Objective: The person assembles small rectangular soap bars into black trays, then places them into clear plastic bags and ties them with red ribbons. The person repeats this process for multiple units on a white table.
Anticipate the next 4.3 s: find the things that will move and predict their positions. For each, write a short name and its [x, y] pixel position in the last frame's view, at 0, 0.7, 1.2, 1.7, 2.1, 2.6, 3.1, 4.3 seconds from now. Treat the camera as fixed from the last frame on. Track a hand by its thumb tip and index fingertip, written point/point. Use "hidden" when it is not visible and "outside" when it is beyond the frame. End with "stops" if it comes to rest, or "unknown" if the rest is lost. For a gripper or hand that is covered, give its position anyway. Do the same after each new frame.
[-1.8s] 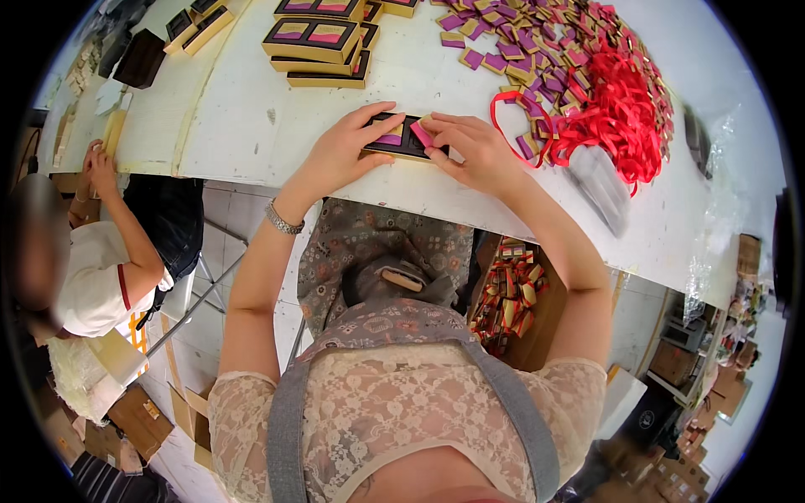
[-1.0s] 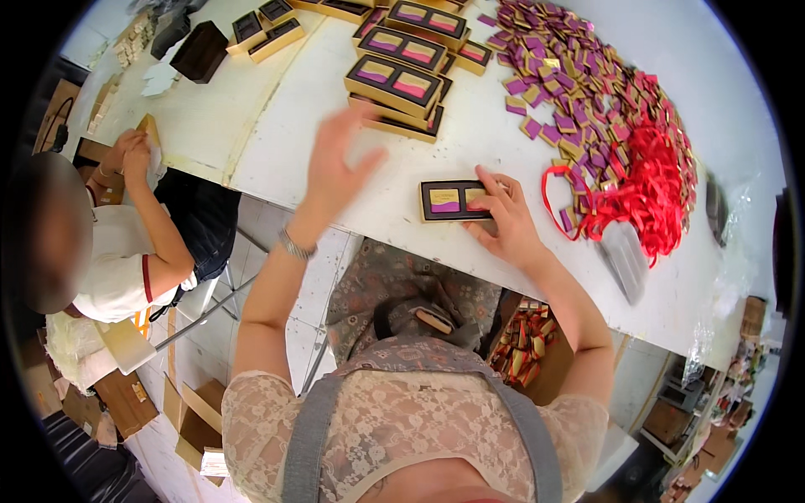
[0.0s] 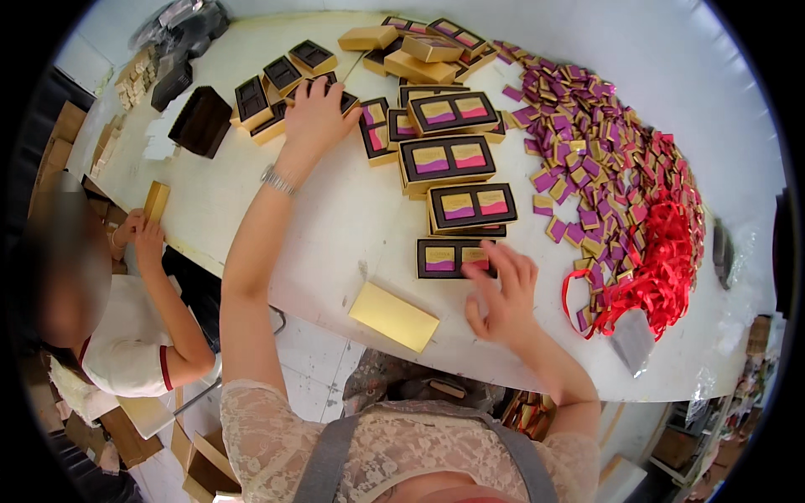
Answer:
gold box with black tray: [455, 258] [531, 172] stops
gold box with black tray: [394, 317] [430, 197] [453, 167] [455, 165] [454, 165] [452, 162] [457, 160] [459, 165]
gold box with black tray: [332, 98] [323, 189] [398, 200] stops
gold box with black tray: hidden [320, 149] [318, 203] stops
gold box with black tray: hidden hidden [347, 34] [356, 117] [344, 128] stops
gold box with black tray: hidden [403, 58] [403, 58] [403, 58] [385, 67] [389, 79] [393, 91] [393, 91]
pink and gold soap bar: [475, 258] [544, 172] stops
left hand: [355, 111]/[339, 86] [351, 224]/[345, 176] [354, 47]/[352, 42] [367, 107]/[352, 104] [374, 71]/[359, 58] [358, 55]/[347, 53] [375, 76]/[367, 91] [330, 23]/[323, 6]
right hand: [465, 302]/[461, 273] [441, 219]/[431, 189] [454, 199]/[451, 174] [455, 190]/[453, 169] [450, 190]/[449, 169] [442, 190]/[442, 169] [448, 187]/[447, 165] [456, 203]/[452, 181]

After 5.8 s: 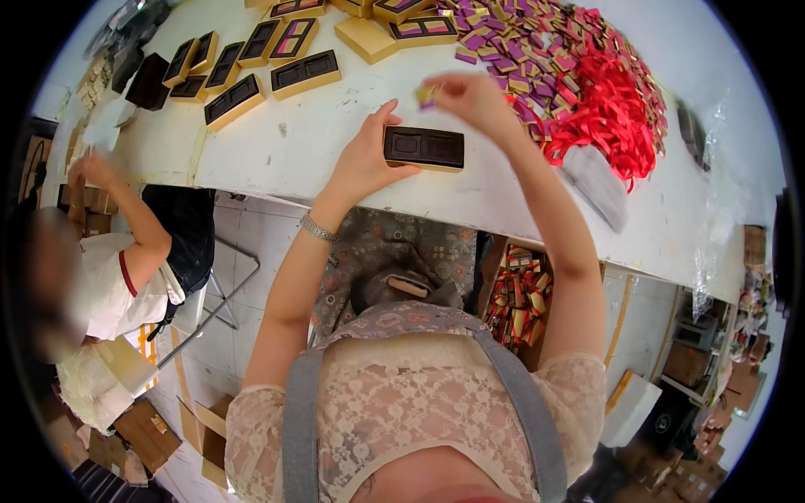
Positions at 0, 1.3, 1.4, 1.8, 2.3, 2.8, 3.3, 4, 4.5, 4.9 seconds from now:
gold box with black tray: [366, 38] [366, 38] [366, 38] [366, 38] [343, 32] [344, 42] stops
gold box with black tray: [306, 73] [306, 73] [306, 73] [306, 73] [340, 123] [342, 120] [392, 134] [422, 142] [426, 130] [424, 129]
gold box with black tray: [424, 147] [436, 127] [432, 128] [422, 133] [419, 56] stops
purple and gold soap bar: [426, 97] [413, 139] [412, 138] [408, 138] [408, 105] [408, 74] [408, 47] stops
pink and gold soap bar: hidden [449, 130] [440, 131] [440, 136] [433, 113] [426, 91] [418, 71] stops
left hand: [415, 172]/[395, 105] [409, 169]/[412, 138] [411, 167]/[413, 133] [373, 114]/[371, 76] [351, 143]/[343, 109] [353, 140]/[345, 108] [382, 165]/[386, 123] [413, 166]/[409, 104] [406, 159]/[419, 122] [410, 156]/[421, 115]
right hand: [435, 94]/[425, 86] [463, 150]/[453, 139] [451, 156]/[446, 138] [434, 165]/[439, 140] [349, 49]/[366, 32] [403, 42]/[413, 43] [419, 85]/[428, 63] [408, 170]/[408, 148] [546, 55]/[555, 56] [454, 162]/[443, 131]

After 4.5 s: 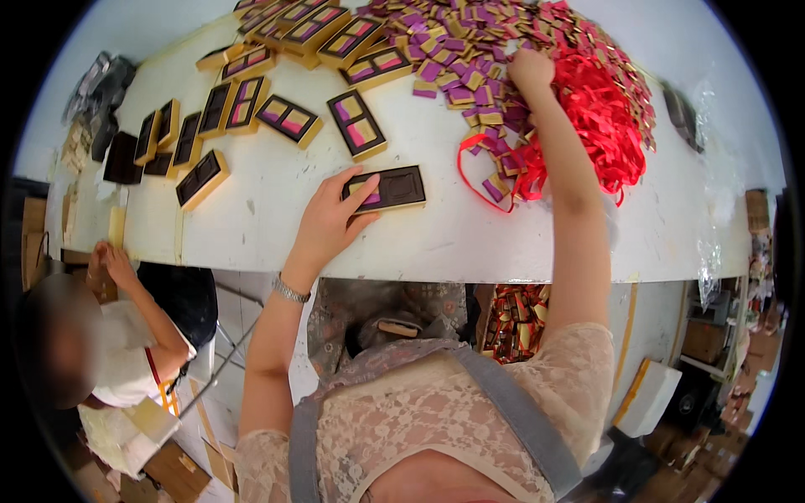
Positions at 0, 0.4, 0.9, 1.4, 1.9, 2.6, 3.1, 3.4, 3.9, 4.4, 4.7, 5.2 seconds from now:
gold box with black tray: [385, 190] [381, 192] [369, 185] [334, 128] stops
gold box with black tray: [201, 179] [201, 179] [201, 179] [311, 214] [387, 198] [388, 205] [387, 192] [385, 192] [387, 198] [349, 78] [359, 74] [359, 74]
gold box with black tray: [189, 140] [189, 140] [189, 140] [189, 140] [189, 140] [189, 140] [189, 140] [189, 140] [189, 140] [197, 188] [392, 209] [405, 189]
purple and gold soap bar: [366, 194] [361, 195] [351, 178] [317, 123] stops
pink and gold soap bar: hidden [397, 190] [385, 191] [349, 127] stops
purple and gold soap bar: hidden hidden hidden hidden [424, 133] [368, 206] [364, 193] [365, 193] [371, 199] [334, 72] [344, 68] [344, 68]
pink and gold soap bar: hidden hidden hidden hidden hidden hidden hidden [402, 187] [383, 128] [365, 78] [374, 73] [374, 73]
left hand: [373, 217]/[378, 179] [376, 213]/[379, 172] [320, 170]/[306, 135] [325, 229]/[340, 194] [380, 213]/[366, 161] [383, 223]/[365, 164] [377, 216]/[390, 183] [376, 217]/[376, 169] [316, 168]/[305, 134] [221, 203]/[208, 203] [381, 242]/[366, 228] [398, 212]/[386, 156]
right hand: [512, 61]/[522, 60] [421, 214]/[404, 186] [396, 204]/[390, 179] [376, 124]/[379, 101] [434, 120]/[430, 115] [385, 239]/[376, 207] [531, 74]/[537, 72] [407, 192]/[397, 174] [419, 214]/[404, 178] [384, 79]/[392, 59] [427, 68]/[445, 66] [401, 212]/[397, 195]

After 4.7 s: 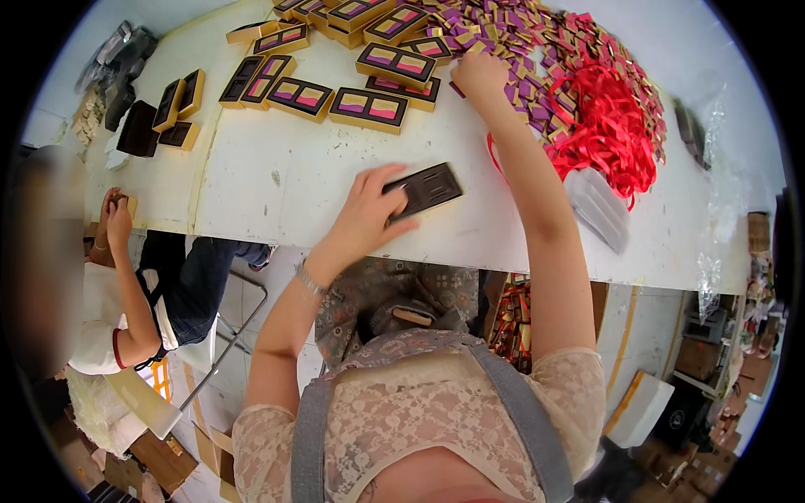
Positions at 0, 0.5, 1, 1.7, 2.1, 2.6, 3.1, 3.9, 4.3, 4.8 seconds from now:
gold box with black tray: [421, 191] [435, 173] [439, 164] [441, 161] [436, 174] [365, 119] [371, 66] stops
gold box with black tray: [179, 135] [179, 135] [179, 135] [179, 135] [179, 135] [187, 153] [416, 174] [426, 188] [423, 177] [422, 174]
purple and gold soap bar: hidden [424, 170] [421, 165] [424, 163] [422, 173] [355, 115] [354, 69] stops
pink and gold soap bar: hidden hidden hidden hidden hidden [389, 125] [386, 75] stops
pink and gold soap bar: hidden hidden hidden hidden hidden hidden hidden hidden [533, 42] [449, 164]
left hand: [405, 225]/[392, 209] [423, 197]/[417, 141] [419, 196]/[432, 161] [423, 193]/[432, 158] [422, 192]/[430, 161] [209, 161]/[197, 154] [409, 203]/[406, 158] [407, 216]/[419, 177] [404, 205]/[417, 170] [408, 198]/[418, 165]
right hand: [455, 64]/[472, 64] [428, 195]/[425, 179] [534, 39]/[533, 33] [531, 47]/[531, 36] [461, 193]/[446, 167] [399, 154]/[390, 124] [464, 101]/[464, 92] [451, 159]/[444, 146] [526, 51]/[530, 43] [449, 176]/[462, 178]

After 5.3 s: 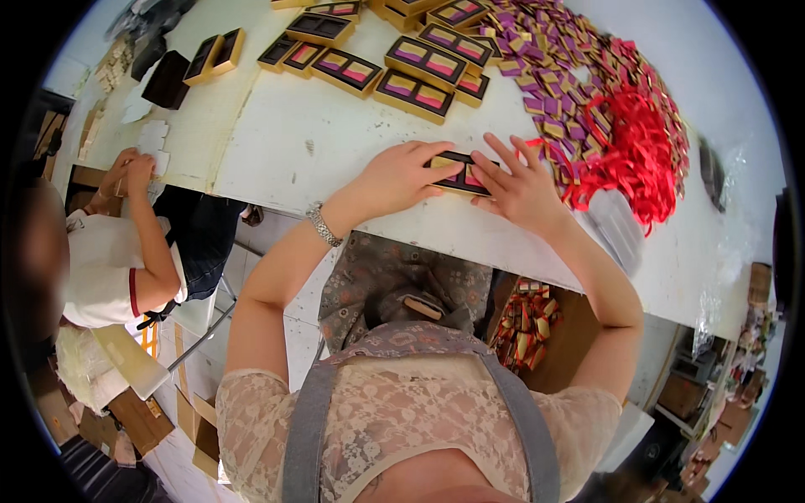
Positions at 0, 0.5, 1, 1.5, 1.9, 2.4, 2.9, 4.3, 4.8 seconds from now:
gold box with black tray: [463, 174] [400, 107] [410, 73] stops
gold box with black tray: [321, 28] [309, 34] [460, 178] [455, 172] [464, 163] [460, 160] [462, 159] [426, 187] [431, 37]
gold box with black tray: [203, 59] [203, 59] [203, 59] [203, 59] [203, 59] [203, 59] [203, 59] hidden [271, 89]
gold box with black tray: [229, 49] [229, 49] [229, 49] [229, 49] [229, 49] [229, 49] [229, 49] [234, 40] [258, 26]
purple and gold soap bar: [445, 169] [382, 100] [398, 59] stops
pink and gold soap bar: [478, 176] [418, 109] [424, 78] stops
purple and gold soap bar: hidden hidden hidden [440, 172] [440, 163] [436, 163] [439, 159] [408, 187] [423, 25]
pink and gold soap bar: hidden hidden hidden hidden hidden hidden [568, 74] [445, 192] [451, 46]
left hand: [435, 192]/[456, 169] [293, 46]/[320, 14] [432, 196]/[456, 153] [437, 196]/[433, 114] [434, 189]/[451, 157] [434, 188]/[452, 154] [436, 183]/[453, 148] [233, 54]/[209, 41] [280, 111]/[254, 87]
right hand: [475, 197]/[477, 170] [428, 143]/[428, 111] [521, 100]/[528, 98] [437, 184]/[439, 155] [544, 78]/[540, 75] [562, 76]/[556, 69] [574, 81]/[574, 72] [440, 213]/[445, 183] [428, 60]/[445, 42]

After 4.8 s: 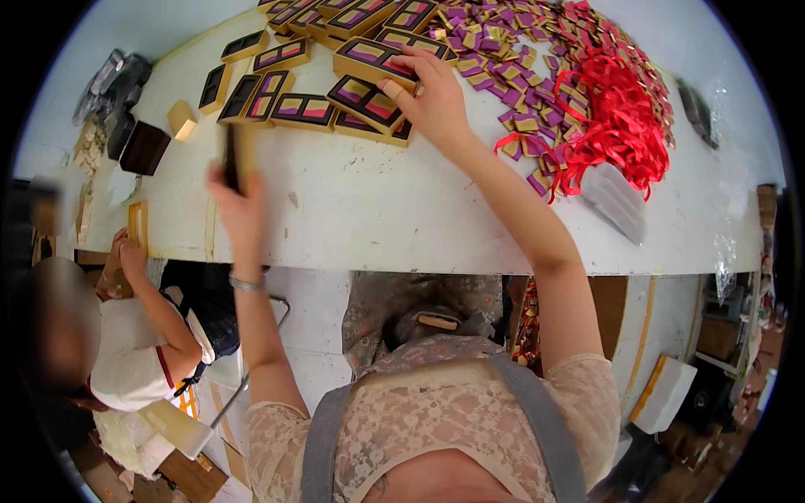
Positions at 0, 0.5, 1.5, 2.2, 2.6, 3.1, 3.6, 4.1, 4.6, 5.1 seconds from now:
gold box with black tray: [376, 63] [356, 59] [356, 59] [356, 59] [356, 59] [356, 59] [356, 59] hidden hidden hidden
gold box with black tray: [239, 157] [430, 186] [434, 188] [430, 185] [430, 186] [429, 185] [358, 137] [364, 84] stops
gold box with black tray: [215, 88] [215, 88] [215, 88] [215, 88] [215, 88] [215, 88] [210, 89] [387, 186] [432, 178] [429, 182]
purple and gold soap bar: hidden hidden [411, 192] [410, 188] [412, 187] [414, 186] [341, 132] [346, 75] stops
pink and gold soap bar: hidden hidden [498, 75] [486, 94] [445, 182] [449, 183] [377, 140] [379, 83] stops
left hand: [254, 173]/[224, 157] [412, 215]/[419, 181] [409, 218]/[428, 186] [412, 211]/[428, 179] [413, 209]/[425, 177] [366, 182]/[374, 163] [213, 96]/[202, 91] [371, 221]/[381, 187] [422, 205]/[429, 170] [422, 206]/[404, 150]
right hand: [380, 87]/[391, 63] [464, 98]/[468, 85] [507, 59]/[511, 65] [502, 89]/[489, 90] [461, 175]/[453, 161] [452, 211]/[444, 186] [384, 165]/[376, 137] [453, 105]/[455, 93] [506, 103]/[505, 95] [423, 183]/[415, 166]

